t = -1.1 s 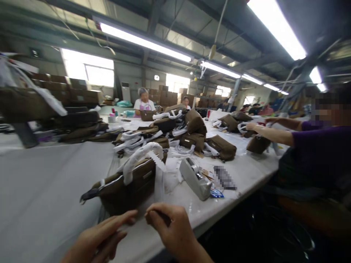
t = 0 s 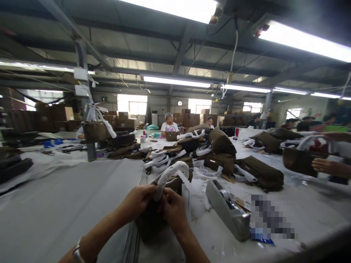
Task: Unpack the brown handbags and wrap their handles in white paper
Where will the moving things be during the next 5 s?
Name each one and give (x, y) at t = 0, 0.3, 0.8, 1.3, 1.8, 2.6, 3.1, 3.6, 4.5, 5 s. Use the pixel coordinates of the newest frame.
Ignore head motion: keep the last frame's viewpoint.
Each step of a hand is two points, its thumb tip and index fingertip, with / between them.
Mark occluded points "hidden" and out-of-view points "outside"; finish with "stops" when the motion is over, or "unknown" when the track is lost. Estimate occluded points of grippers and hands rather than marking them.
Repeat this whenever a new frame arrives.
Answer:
paper hang tag: hidden hidden hidden hidden (167, 233) (164, 219) stops
left hand: (154, 196)/(162, 197) (157, 196)/(164, 200) (149, 197)/(153, 202) (140, 204)/(136, 201) (156, 216)/(159, 213) (158, 211)/(164, 211) (157, 213)/(161, 206) stops
right hand: (160, 191)/(158, 194) (160, 193)/(158, 205) (163, 202)/(160, 201) (169, 216)/(169, 211) (167, 217)/(166, 211) (169, 211)/(167, 210) (164, 215)/(165, 211) stops

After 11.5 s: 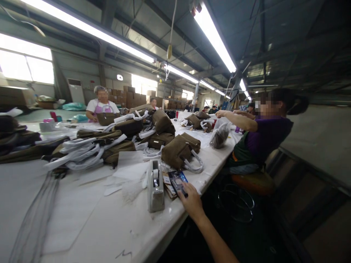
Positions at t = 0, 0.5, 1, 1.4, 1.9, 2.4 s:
brown handbag with white-wrapped handles: hidden hidden (84, 145) (84, 145) (88, 139) (88, 118)
right hand: (180, 191)/(180, 183) (184, 191)/(182, 185) (150, 211)/(142, 205) (67, 181)/(60, 178) (63, 152)/(68, 148) (85, 90)/(90, 95)

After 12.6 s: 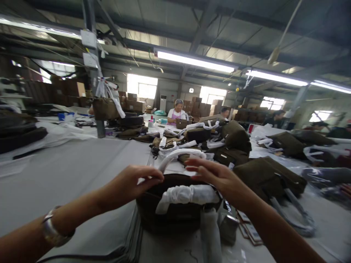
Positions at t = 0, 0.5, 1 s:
brown handbag with white-wrapped handles: (177, 206) (184, 208) (184, 208)
left hand: (159, 184)/(162, 184) (107, 247)/(122, 203) (88, 196)/(93, 191)

